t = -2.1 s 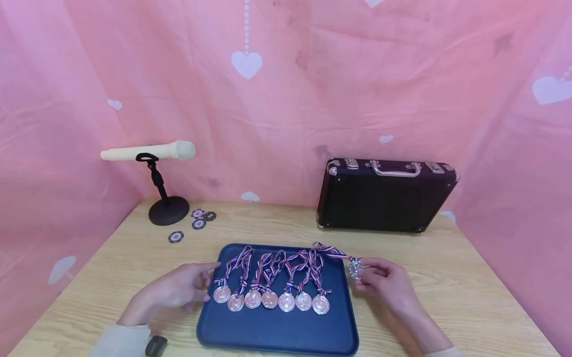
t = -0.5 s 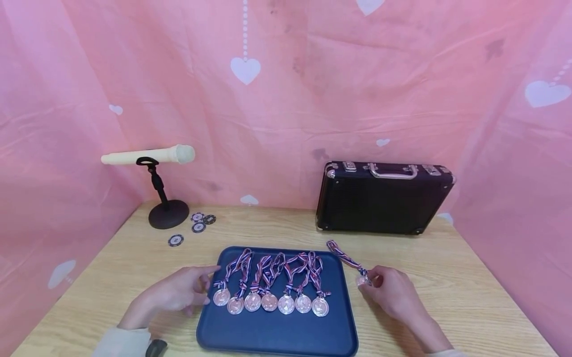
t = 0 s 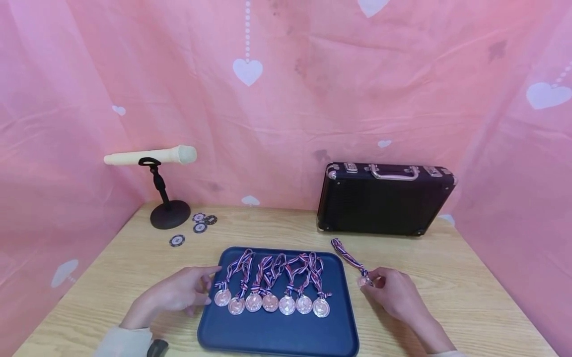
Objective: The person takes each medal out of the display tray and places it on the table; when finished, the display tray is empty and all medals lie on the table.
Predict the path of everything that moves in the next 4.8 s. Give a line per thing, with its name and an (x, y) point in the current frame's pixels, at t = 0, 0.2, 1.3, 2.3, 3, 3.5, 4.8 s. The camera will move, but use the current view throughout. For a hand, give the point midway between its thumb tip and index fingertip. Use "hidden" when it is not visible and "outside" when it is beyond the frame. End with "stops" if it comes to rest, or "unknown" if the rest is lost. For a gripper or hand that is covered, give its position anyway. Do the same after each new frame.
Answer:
medal with striped ribbon: (321, 307) (321, 307) (321, 306) (328, 296) (334, 278) (353, 265) (386, 281)
right hand: (373, 283) (374, 283) (331, 309) (337, 299) (342, 279) (361, 264) (394, 282)

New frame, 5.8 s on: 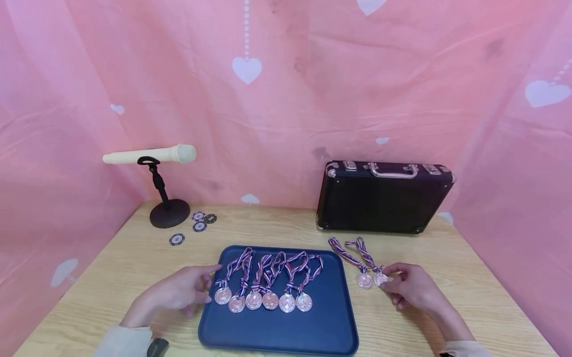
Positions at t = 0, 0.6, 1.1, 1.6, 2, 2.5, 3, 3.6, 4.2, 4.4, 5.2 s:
medal with striped ribbon: (304, 301) (304, 301) (304, 301) (303, 301) (304, 301) (311, 297) (315, 293) (325, 278) (348, 260) (366, 255) (399, 276)
right hand: (391, 282) (379, 270) (321, 292) (312, 302) (312, 303) (319, 301) (321, 295) (330, 278) (354, 260) (373, 255) (407, 275)

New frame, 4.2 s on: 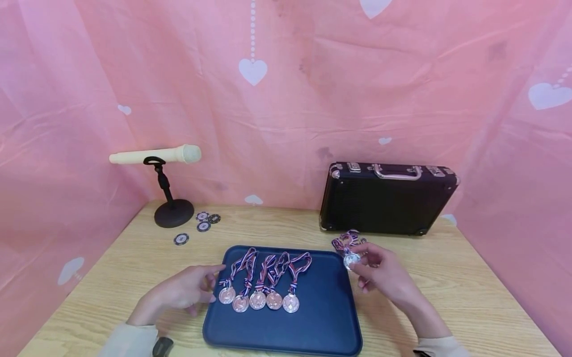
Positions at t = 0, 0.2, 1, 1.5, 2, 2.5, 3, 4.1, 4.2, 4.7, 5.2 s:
medal with striped ribbon: (351, 261) (370, 256) (403, 277) (404, 279) (402, 282) (400, 282) hidden (399, 282) stops
medal with striped ribbon: (290, 303) (290, 303) (290, 303) (290, 303) (290, 303) (290, 303) (290, 303) (297, 301) (297, 302) (301, 300) (305, 298)
right hand: (358, 261) (377, 256) (411, 276) (409, 279) (413, 280) (410, 282) (373, 269) (307, 303) (307, 303) (309, 303) (314, 300)

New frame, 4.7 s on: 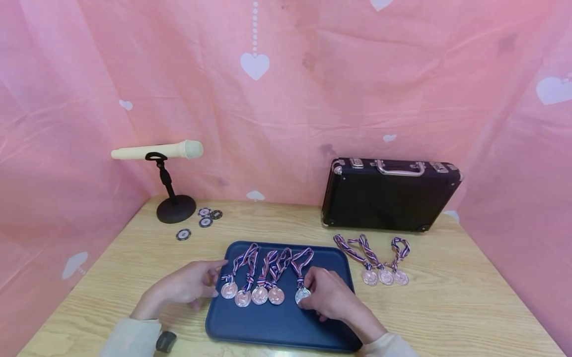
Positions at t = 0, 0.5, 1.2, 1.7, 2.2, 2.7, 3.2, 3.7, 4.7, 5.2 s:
medal with striped ribbon: (303, 296) (307, 294) (323, 273) (364, 247) (428, 238) (422, 275) (417, 281) stops
right hand: (311, 298) (315, 296) (328, 272) (369, 247) (435, 239) (430, 275) (431, 281) (426, 273) (288, 295) (284, 299)

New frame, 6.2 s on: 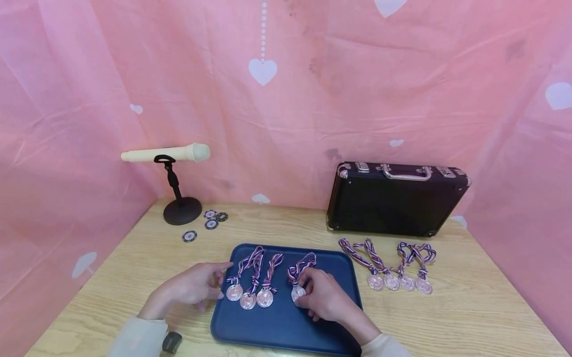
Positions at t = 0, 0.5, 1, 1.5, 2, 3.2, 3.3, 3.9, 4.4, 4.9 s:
medal with striped ribbon: (299, 294) (309, 285) (353, 266) (422, 264) (450, 269) (442, 283) stops
right hand: (305, 297) (315, 284) (360, 266) (424, 263) (452, 267) (448, 281) (448, 281) (447, 281) (439, 264) (325, 272)

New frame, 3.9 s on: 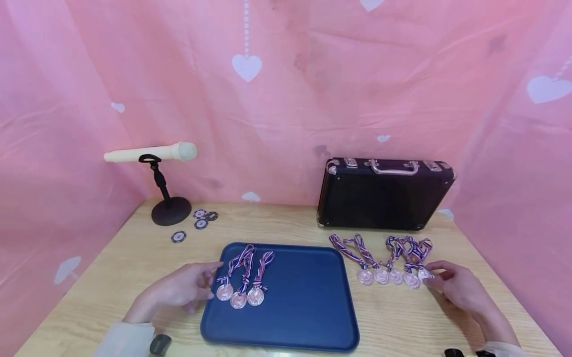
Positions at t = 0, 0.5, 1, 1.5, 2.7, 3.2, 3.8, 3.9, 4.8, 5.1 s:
medal with striped ribbon: (256, 297) (256, 297) (256, 297) (256, 295) (275, 288) (280, 281) (289, 274) (292, 272) (344, 253) (383, 250)
right hand: (434, 273) (426, 257) (315, 269) (270, 301) (285, 289) (286, 287) (292, 276) (294, 274) (349, 252) (385, 251)

